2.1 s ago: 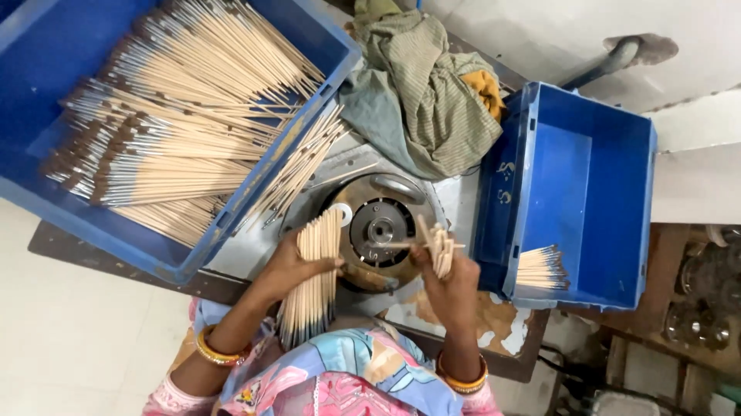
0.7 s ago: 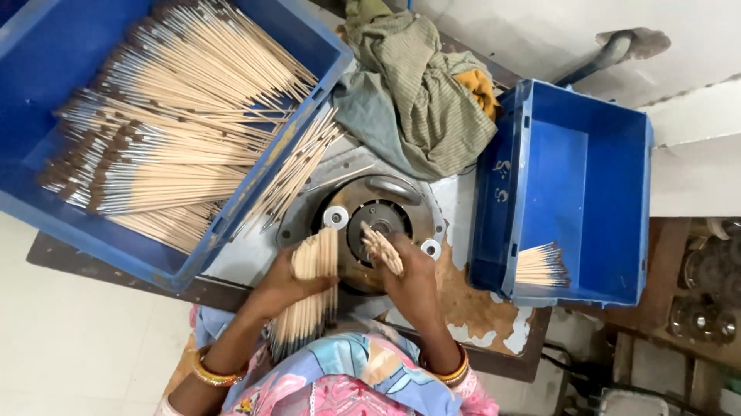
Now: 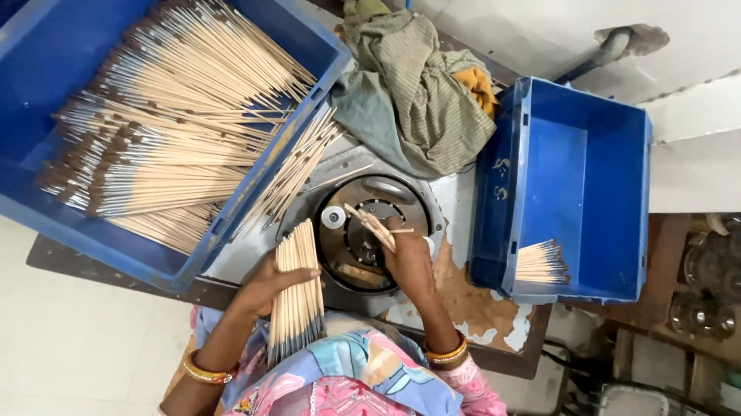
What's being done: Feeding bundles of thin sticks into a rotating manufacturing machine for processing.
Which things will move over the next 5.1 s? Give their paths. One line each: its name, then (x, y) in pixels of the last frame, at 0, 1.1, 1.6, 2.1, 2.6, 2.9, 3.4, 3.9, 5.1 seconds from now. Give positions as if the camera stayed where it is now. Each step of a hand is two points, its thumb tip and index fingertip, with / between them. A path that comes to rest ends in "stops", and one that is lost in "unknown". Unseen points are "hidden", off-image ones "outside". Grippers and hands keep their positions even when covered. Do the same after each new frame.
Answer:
large bundle of wooden brush sticks: (296, 289) (318, 280) (298, 286) (311, 284) (303, 285) (314, 286) (305, 275) (310, 286) (301, 284)
small bunch of wooden brush sticks: (375, 229) (352, 271) (374, 229) (420, 252) (385, 234) (395, 260) (382, 223) (381, 230) (384, 233)
left hand: (314, 272)/(312, 254) (340, 290)/(342, 255) (313, 272)/(310, 255) (337, 276)/(332, 255) (326, 279)/(323, 255) (339, 280)/(337, 255) (327, 274)/(324, 254) (332, 270)/(330, 255) (326, 280)/(324, 255)
right hand: (385, 241)/(388, 225) (361, 275)/(362, 257) (386, 243)/(388, 225) (387, 260)/(391, 239) (384, 247)/(386, 234) (381, 264)/(386, 249) (388, 242)/(391, 222) (396, 245)/(396, 228) (386, 249)/(387, 232)

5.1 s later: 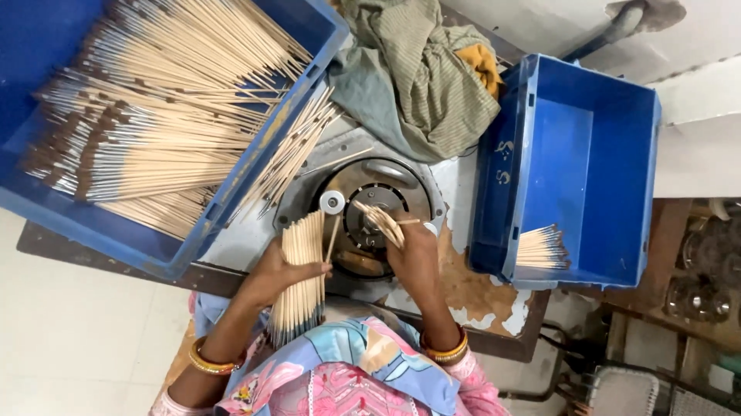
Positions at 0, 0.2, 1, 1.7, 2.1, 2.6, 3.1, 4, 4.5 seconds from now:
large bundle of wooden brush sticks: (299, 275) (325, 261) (321, 262) (302, 273) (302, 272) (301, 258) (304, 268) (286, 273) (297, 274)
small bunch of wooden brush sticks: (383, 224) (359, 260) (357, 260) (391, 225) (374, 221) (513, 221) (537, 242) hidden hidden
small bunch of wooden brush sticks: hidden hidden hidden hidden hidden hidden hidden (439, 242) (419, 222)
left hand: (324, 272)/(322, 246) (345, 275)/(348, 247) (343, 276)/(348, 246) (324, 261)/(319, 241) (324, 261)/(318, 237) (320, 254)/(316, 237) (320, 256)/(318, 245) (300, 245)/(304, 241) (322, 265)/(319, 241)
right hand: (385, 240)/(386, 223) (364, 267)/(371, 253) (364, 265)/(367, 248) (394, 237)/(400, 222) (388, 233)/(390, 217) (512, 227)/(520, 214) (501, 230)/(493, 230) (429, 237)/(425, 235) (394, 222)/(386, 224)

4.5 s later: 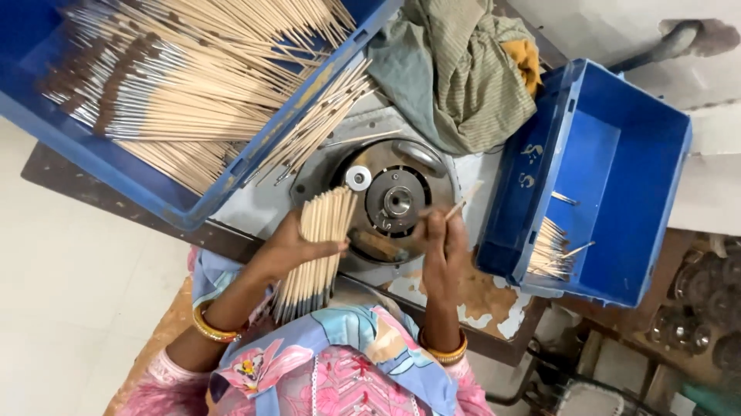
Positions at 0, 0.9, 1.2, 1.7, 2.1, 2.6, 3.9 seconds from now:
small bunch of wooden brush sticks: (449, 215) (442, 213) (451, 249) (437, 220) (462, 230) (440, 236) (406, 206)
left hand: (342, 246)/(340, 220) (338, 248)/(334, 228) (352, 249)/(349, 221) (337, 249)/(334, 229) (346, 243)/(343, 214) (344, 253)/(338, 223) (323, 238)/(322, 227)
right hand: (423, 212)/(413, 212) (411, 214)/(403, 215) (417, 243)/(417, 249) (405, 218)/(401, 213) (437, 234)/(437, 223) (412, 226)/(405, 221) (417, 225)/(420, 205)

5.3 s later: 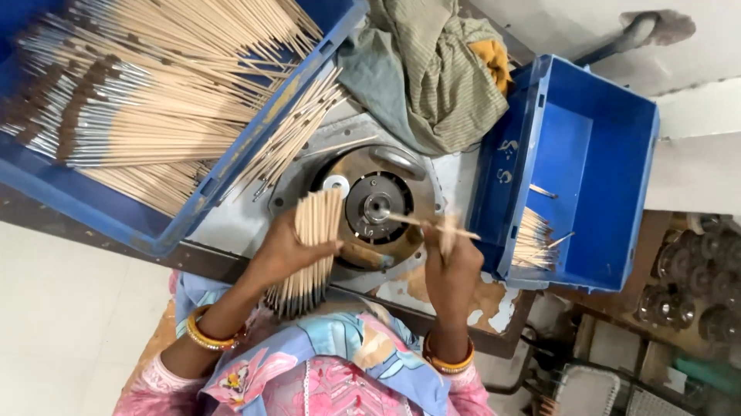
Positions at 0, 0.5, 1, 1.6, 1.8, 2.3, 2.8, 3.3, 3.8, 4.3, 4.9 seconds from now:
large bundle of wooden brush sticks: (309, 248) (303, 253) (298, 259) (309, 248) (296, 261) (318, 251) (290, 263) (307, 261) (309, 254) (291, 253) (305, 249)
small bunch of wooden brush sticks: (447, 235) (395, 226) (383, 210) (443, 229) (378, 206) (360, 252) (377, 207) (382, 206) (372, 237) (378, 200) (390, 201)
left hand: (337, 249)/(331, 223) (327, 258)/(325, 236) (318, 243)/(316, 228) (335, 248)/(331, 224) (317, 245)/(316, 233) (343, 265)/(344, 231) (311, 254)/(309, 234) (332, 245)/(329, 229) (334, 260)/(333, 234) (313, 255)/(309, 235) (337, 241)/(331, 227)
right hand: (410, 237)/(409, 230) (390, 230)/(384, 219) (396, 226)/(397, 213) (406, 238)/(409, 231) (399, 226)/(397, 210) (377, 263)/(372, 244) (390, 222)/(390, 210) (409, 228)/(406, 216) (376, 247)/(378, 235) (392, 220)/(394, 205) (407, 229)/(406, 217)

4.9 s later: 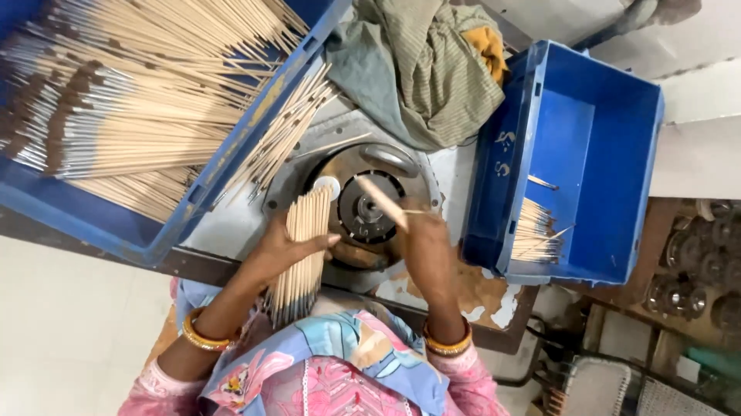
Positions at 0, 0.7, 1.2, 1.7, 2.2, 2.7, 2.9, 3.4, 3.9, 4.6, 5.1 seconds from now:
large bundle of wooden brush sticks: (301, 254) (312, 258) (293, 262) (297, 270) (314, 254) (290, 264) (298, 264) (296, 261) (313, 251) (292, 265) (291, 263)
small bunch of wooden brush sticks: (384, 203) (412, 245) (379, 214) (371, 215) (350, 251) (369, 202) (387, 221) (373, 209) (345, 253) (392, 232) (375, 210)
left hand: (332, 245)/(326, 231) (338, 259)/(333, 232) (317, 260)/(314, 234) (321, 248)/(320, 235) (337, 270)/(338, 238) (305, 256)/(303, 238) (325, 263)/(321, 234) (319, 253)/(314, 235) (327, 270)/(330, 236) (319, 267)/(316, 237) (307, 247)/(309, 239)
right hand: (402, 231)/(400, 220) (389, 256)/(385, 241) (383, 225)/(384, 213) (397, 227)/(395, 214) (364, 257)/(365, 244) (387, 221)/(389, 200) (382, 226)/(379, 218) (392, 223)/(394, 202) (363, 257)/(361, 242) (366, 240)/(367, 228) (389, 224)/(390, 203)

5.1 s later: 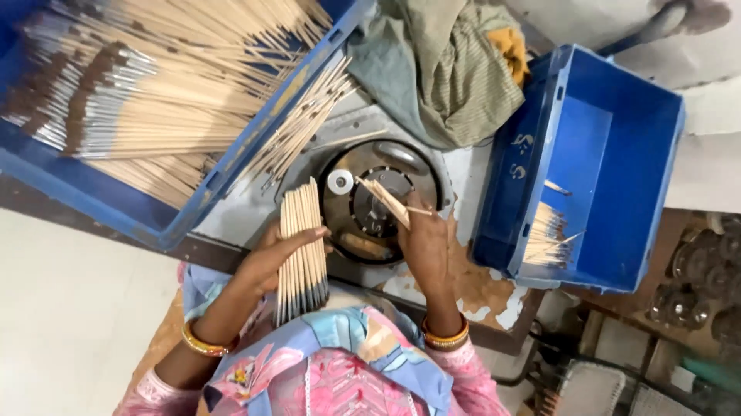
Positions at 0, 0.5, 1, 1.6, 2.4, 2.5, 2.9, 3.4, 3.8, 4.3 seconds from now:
large bundle of wooden brush sticks: (301, 251) (327, 238) (300, 251) (299, 257) (315, 248) (310, 251) (321, 245) (306, 240) (337, 241) (302, 255)
small bunch of wooden brush sticks: (388, 202) (379, 244) (386, 201) (390, 214) (391, 200) (392, 204) (378, 232) (391, 191) (368, 250) (389, 200)
left hand: (318, 236)/(320, 228) (345, 256)/(347, 217) (317, 243)/(316, 228) (313, 240)/(314, 230) (332, 236)/(327, 223) (329, 232)/(324, 221) (343, 259)/(344, 235) (329, 245)/(324, 228) (351, 265)/(359, 236) (318, 244)/(317, 228)
right hand: (402, 217)/(404, 196) (387, 246)/(386, 228) (401, 211)/(399, 195) (408, 227)/(412, 206) (411, 221)/(414, 199) (409, 217)/(410, 198) (383, 238)/(385, 216) (406, 213)/(409, 190) (375, 256)/(376, 235) (403, 218)/(407, 197)

